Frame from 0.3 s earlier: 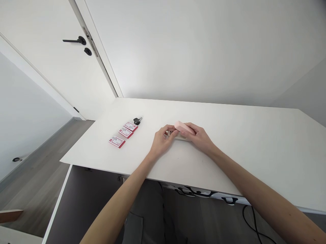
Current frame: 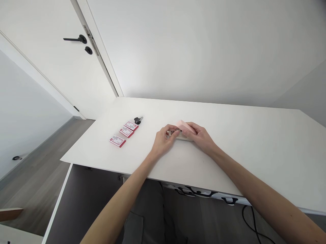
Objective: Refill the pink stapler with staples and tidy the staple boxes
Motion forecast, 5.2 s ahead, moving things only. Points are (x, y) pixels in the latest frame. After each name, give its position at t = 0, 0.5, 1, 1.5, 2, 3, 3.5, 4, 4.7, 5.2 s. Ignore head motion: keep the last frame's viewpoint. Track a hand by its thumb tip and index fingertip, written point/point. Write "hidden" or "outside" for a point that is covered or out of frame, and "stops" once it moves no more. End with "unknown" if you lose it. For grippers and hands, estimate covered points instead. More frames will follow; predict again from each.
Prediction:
left hand: (179, 131)/(179, 131) (181, 131)/(180, 131) (181, 133)/(181, 132) (181, 134)/(181, 133) (180, 135)/(181, 132) (171, 134)/(169, 126) (165, 134)/(161, 123) (142, 140)/(140, 129) (125, 143)/(112, 134) (127, 144)/(115, 134)
right hand: (182, 130)/(180, 127) (185, 129)/(182, 124) (187, 128)/(184, 125) (190, 127)/(187, 126) (191, 126)/(189, 123) (192, 126)/(194, 118) (190, 130)/(195, 123) (190, 132)/(193, 125) (199, 122)/(200, 122) (178, 141)/(183, 147)

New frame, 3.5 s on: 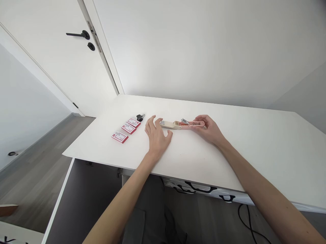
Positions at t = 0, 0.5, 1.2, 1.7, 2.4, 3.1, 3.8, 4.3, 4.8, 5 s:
red and white staple box: (129, 128) (129, 128) (129, 128) (129, 128) (141, 138) (162, 134) (176, 137) (176, 135) (174, 134) (173, 133)
left hand: (167, 131)/(163, 120) (144, 136)/(142, 125) (127, 139)/(114, 130) (129, 139)/(117, 130) (139, 143)/(142, 138) (168, 142)/(164, 127) (175, 140)/(171, 131) (174, 138)/(171, 133) (174, 137)/(167, 129) (172, 134)/(164, 128)
right hand: (192, 127)/(196, 121) (191, 129)/(194, 123) (201, 120)/(201, 120) (180, 138)/(184, 144) (180, 137)/(183, 143) (179, 137)/(180, 142) (179, 136)/(173, 137) (178, 142)/(172, 134) (177, 145)/(173, 135) (177, 144)/(173, 133)

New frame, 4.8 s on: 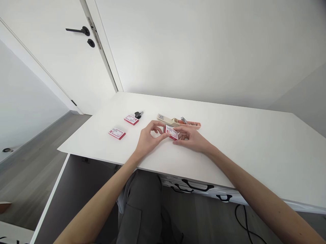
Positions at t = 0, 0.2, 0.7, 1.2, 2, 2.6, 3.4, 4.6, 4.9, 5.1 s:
red and white staple box: (172, 132) (170, 131) (167, 129) (168, 129) (167, 129) (168, 128) (169, 129) (164, 130) (163, 125) (166, 126)
left hand: (171, 134)/(164, 126) (169, 131)/(161, 125) (164, 127)/(159, 122) (165, 129)/(161, 122) (163, 128)/(161, 122) (165, 128)/(162, 121) (169, 132)/(165, 122) (165, 127)/(161, 122) (159, 124)/(154, 119) (162, 126)/(159, 120)
right hand: (174, 143)/(170, 132) (174, 142)/(171, 131) (174, 140)/(172, 129) (177, 131)/(175, 129) (177, 134)/(176, 133) (177, 135)/(176, 136) (175, 136)/(175, 134) (174, 140)/(176, 142) (178, 130)/(178, 131) (179, 127)/(177, 127)

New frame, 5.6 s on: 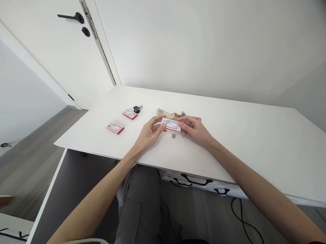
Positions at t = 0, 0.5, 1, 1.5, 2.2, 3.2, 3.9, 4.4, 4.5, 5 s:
red and white staple box: (171, 125) (173, 127) (162, 121) (125, 120) stops
small strip of metal staples: (174, 136) (174, 136) (174, 136) (174, 136) (173, 135) (180, 121) (186, 118) (184, 118) (183, 118) (186, 113)
left hand: (167, 124)/(167, 117) (172, 130)/(172, 118) (162, 125)/(157, 118) (123, 122)/(122, 110) (161, 125)/(162, 111) (161, 123)/(164, 115) stops
right hand: (179, 123)/(177, 123) (180, 126)/(179, 123) (181, 120)/(180, 122) (178, 125)/(177, 125) (173, 139)/(173, 135) (184, 117)/(178, 119) (188, 113)/(184, 119) (185, 118)/(181, 115) (185, 119)/(181, 115) (188, 115)/(188, 113)

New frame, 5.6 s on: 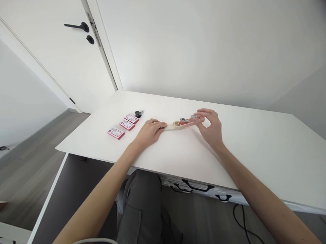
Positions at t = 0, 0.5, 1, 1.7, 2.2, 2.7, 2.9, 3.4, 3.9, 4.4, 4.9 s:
small strip of metal staples: (194, 117) (187, 122) (187, 122) (186, 123) (185, 123) hidden hidden hidden hidden hidden hidden
left hand: (164, 129)/(169, 127) (164, 129)/(170, 128) (164, 130)/(170, 128) (165, 129)/(170, 128) (164, 129)/(169, 128) (164, 129)/(169, 128) (164, 130)/(169, 128) (167, 134)/(171, 130) (168, 135)/(168, 130) (169, 136)/(169, 131) (171, 139)/(170, 133)
right hand: (194, 118)/(194, 116) (190, 123)/(188, 121) stops

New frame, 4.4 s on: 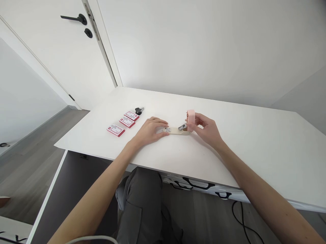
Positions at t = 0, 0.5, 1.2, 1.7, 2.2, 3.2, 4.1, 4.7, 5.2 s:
red and white staple box: (131, 115) (131, 115) (131, 115) (131, 115) (131, 115) (132, 116) (163, 124) (171, 130) (172, 130)
left hand: (170, 134)/(170, 128) (171, 136)/(171, 130) (171, 137)/(171, 130) (171, 137)/(170, 131) (163, 126)/(163, 121) (150, 123)/(143, 114) (163, 126)/(163, 121) (169, 133)/(173, 126) (148, 124)/(144, 112)
right hand: (187, 123)/(187, 117) (185, 125)/(184, 120) (183, 127)/(181, 121) (180, 129)/(179, 124) (181, 129)/(181, 117) (187, 126)/(192, 107) (181, 128)/(188, 109) (181, 127)/(184, 111) (189, 120)/(188, 112)

